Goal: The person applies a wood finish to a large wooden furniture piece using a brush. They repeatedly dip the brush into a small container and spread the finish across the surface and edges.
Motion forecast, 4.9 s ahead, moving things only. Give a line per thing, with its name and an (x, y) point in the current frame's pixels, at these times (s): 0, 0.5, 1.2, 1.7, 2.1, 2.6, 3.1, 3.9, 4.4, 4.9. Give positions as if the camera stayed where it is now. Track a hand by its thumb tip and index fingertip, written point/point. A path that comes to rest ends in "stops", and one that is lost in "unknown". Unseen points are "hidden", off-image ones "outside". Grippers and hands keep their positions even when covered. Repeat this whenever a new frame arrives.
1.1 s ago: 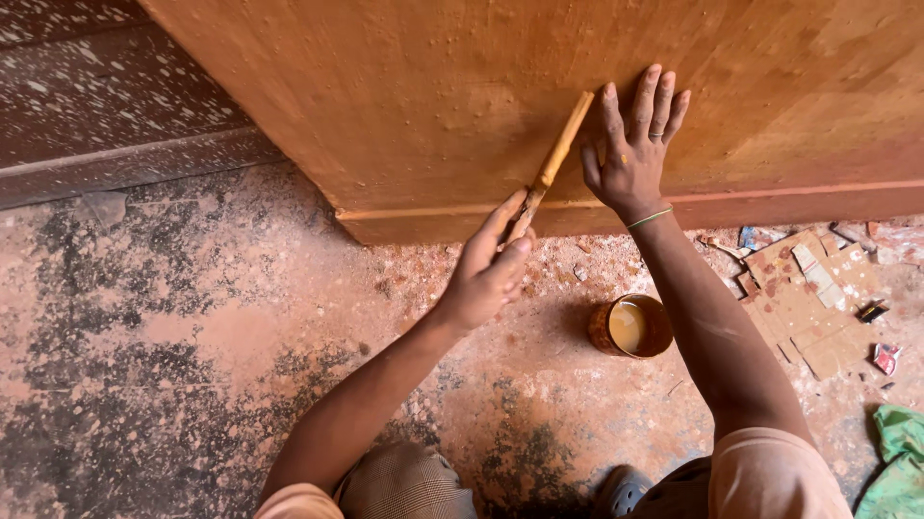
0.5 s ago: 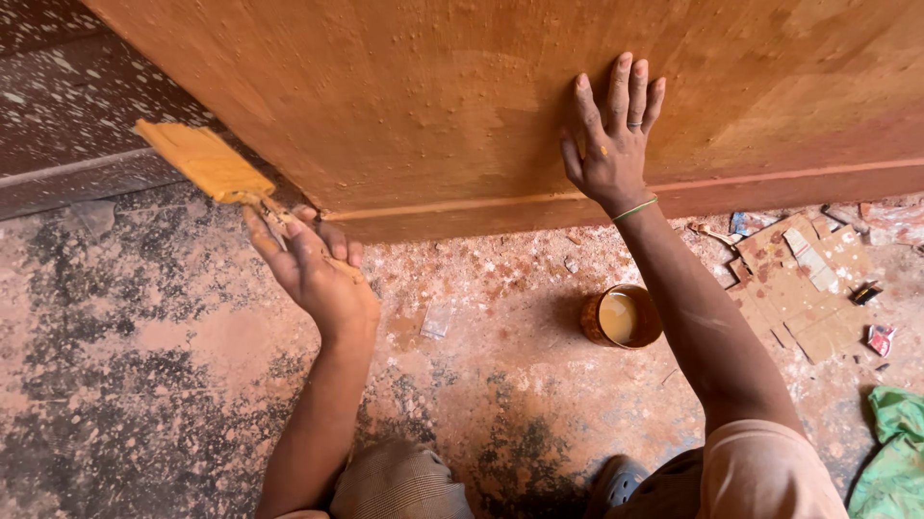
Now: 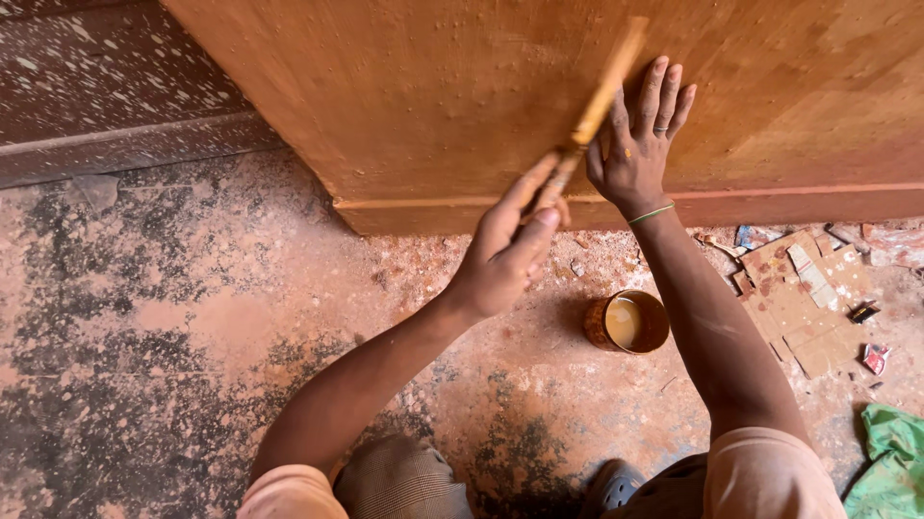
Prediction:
wide paintbrush coated in orange finish: (585, 133) (275, 120) (522, 217) (522, 107) (523, 225) (540, 127) (497, 215) (447, 121) (432, 224) (375, 110)
left hand: (547, 211)/(548, 155) (344, 178)/(279, 146) (517, 254)/(515, 212) (521, 209)/(523, 160) (524, 269)/(528, 244) (532, 232)/(548, 195) (495, 261)/(504, 240) (442, 222)/(455, 185) (432, 263)/(445, 251) (374, 202)/(388, 183)

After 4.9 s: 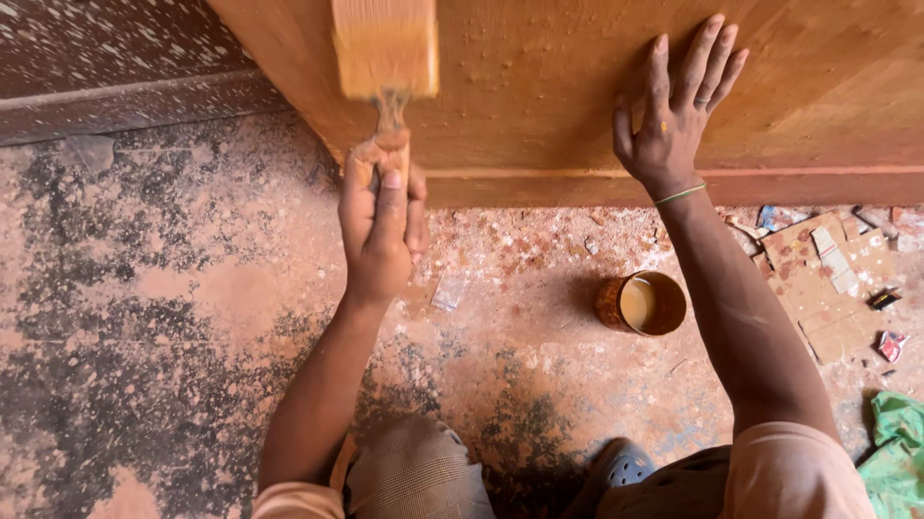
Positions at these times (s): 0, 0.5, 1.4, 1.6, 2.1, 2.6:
wide paintbrush coated in orange finish: (388, 84) (369, 199) (357, 211) (318, 155) (354, 179) (437, 124)
left hand: (387, 184)/(402, 164) (368, 236)/(385, 233) (355, 239)/(372, 234) (325, 197)/(343, 192) (358, 222)/(372, 208) (432, 201)/(447, 188)

